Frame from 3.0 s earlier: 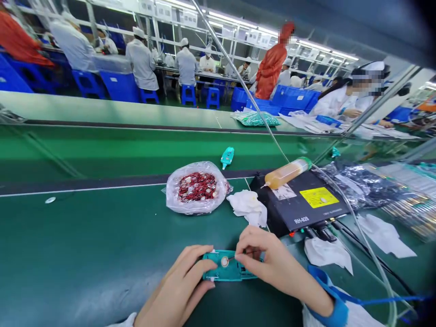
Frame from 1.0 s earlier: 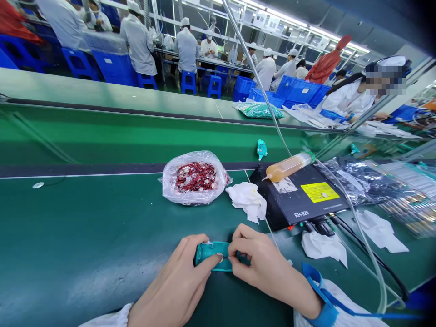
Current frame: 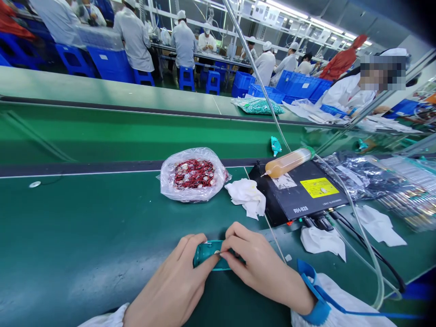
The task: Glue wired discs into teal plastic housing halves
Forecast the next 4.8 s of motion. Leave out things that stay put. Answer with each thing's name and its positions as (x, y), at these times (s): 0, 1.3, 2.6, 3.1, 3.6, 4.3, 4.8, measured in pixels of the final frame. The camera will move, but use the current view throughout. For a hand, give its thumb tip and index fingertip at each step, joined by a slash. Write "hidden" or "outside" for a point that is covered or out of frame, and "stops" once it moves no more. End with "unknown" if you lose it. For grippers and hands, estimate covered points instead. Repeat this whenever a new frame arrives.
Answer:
teal plastic housing half: (218, 255) (228, 258) (218, 125) stops
teal plastic housing half: hidden hidden hidden (110, 285) (217, 267) (240, 262) (235, 257)
teal plastic housing half: hidden hidden hidden (68, 268) (190, 291) (235, 287) (233, 295)
left hand: (194, 266)/(218, 257) (196, 265)/(214, 241) unknown
right hand: (227, 250)/(224, 258) (232, 234)/(234, 243) unknown

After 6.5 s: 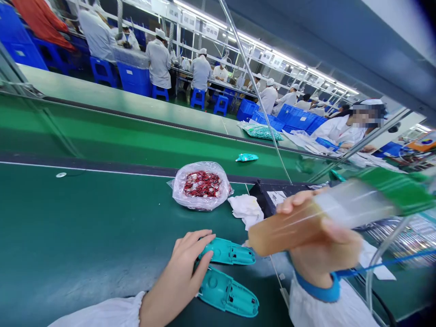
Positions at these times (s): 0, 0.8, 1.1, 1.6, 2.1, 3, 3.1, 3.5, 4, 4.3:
teal plastic housing half: (228, 253) (229, 259) (229, 260) (228, 261) (231, 263) stops
glue syringe with green cap: (330, 213) (270, 217) (272, 216) (264, 219) (243, 211) (240, 203) (240, 202) (245, 205) stops
left hand: (209, 251)/(220, 240) (212, 260)/(227, 245) (212, 260)/(228, 245) (212, 262)/(226, 253) (212, 267)/(229, 251) (211, 266)/(226, 255) (212, 266)/(226, 253) (212, 265)/(227, 251) (214, 263)/(226, 251) (214, 260)/(226, 247)
right hand: (327, 219)/(323, 196) (261, 221)/(258, 214) (256, 224)/(254, 220) (250, 233)/(249, 225) (225, 224)/(224, 218) (225, 214)/(232, 202) (224, 214)/(232, 203) (227, 218)/(229, 210) (228, 213)/(240, 197) (229, 214)/(235, 196)

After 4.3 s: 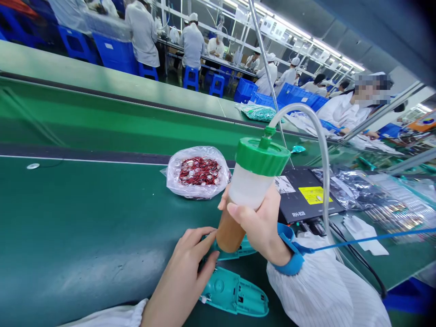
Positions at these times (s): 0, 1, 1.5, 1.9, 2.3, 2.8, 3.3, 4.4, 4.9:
teal plastic housing half: (235, 250) (233, 247) (233, 249) (232, 247) (229, 247) (228, 246) stops
glue syringe with green cap: (248, 193) (253, 188) (249, 192) (270, 193) (298, 231) (283, 234) (277, 231) (267, 225) (273, 230)
left hand: (214, 250)/(227, 236) (212, 250)/(226, 235) (213, 251)/(226, 234) (214, 250)/(226, 232) (212, 263)/(230, 247) (211, 260)/(228, 245) (211, 260)/(228, 242) (208, 262)/(227, 238) (208, 260)/(226, 237)
right hand: (231, 206)/(237, 185) (234, 193)/(243, 173) (232, 197)/(240, 176) (253, 195)/(255, 187) (304, 229)/(292, 211) (281, 237)/(271, 227) (267, 238)/(260, 229) (249, 240)/(245, 237) (253, 245)/(252, 231)

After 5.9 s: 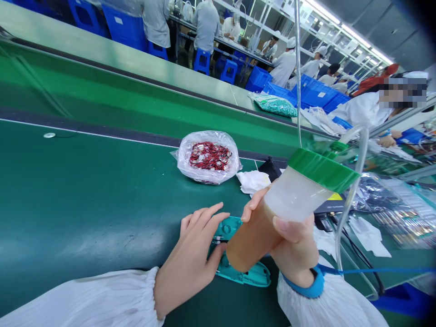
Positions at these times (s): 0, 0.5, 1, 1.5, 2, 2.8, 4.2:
teal plastic housing half: (241, 272) (241, 270) (241, 270) (241, 267) (238, 248) (229, 255) (229, 255)
glue syringe with green cap: (286, 207) (292, 203) (292, 204) (303, 206) (302, 182) (301, 168) (306, 169)
left hand: (215, 240)/(232, 220) (217, 238)/(231, 219) (218, 237)/(231, 217) (217, 237)/(230, 216) (218, 232)/(227, 213) (211, 153)/(209, 155) (241, 182)/(239, 173)
right hand: (271, 218)/(269, 208) (276, 215)/(275, 206) (274, 216)/(273, 207) (282, 219)/(285, 206) unknown

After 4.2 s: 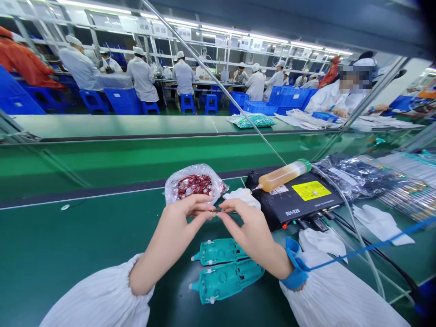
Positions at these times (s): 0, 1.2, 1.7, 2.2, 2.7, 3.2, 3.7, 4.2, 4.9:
teal plastic housing half: (225, 251) (222, 252) (222, 251) (222, 251) (222, 251) (223, 250) (223, 250) (223, 250) (198, 216)
small wired metal disc: (215, 211) (223, 251) (222, 252) (220, 251) (220, 251) (220, 251) (221, 250) (221, 250) (193, 216)
left hand: (211, 210)/(212, 202) (207, 252)/(213, 243) (207, 251)/(212, 242) (208, 251)/(212, 242) (207, 251)/(212, 242) (208, 250)/(212, 241) (207, 249)/(212, 241) (208, 249)/(212, 241) (178, 209)/(178, 206)
right hand: (220, 214)/(217, 209) (235, 243)/(232, 251) (232, 244)/(229, 250) (232, 251)/(222, 255) (232, 250)/(222, 254) (231, 250)/(222, 255) (233, 247)/(222, 251) (232, 247)/(222, 252) (252, 231)/(239, 232)

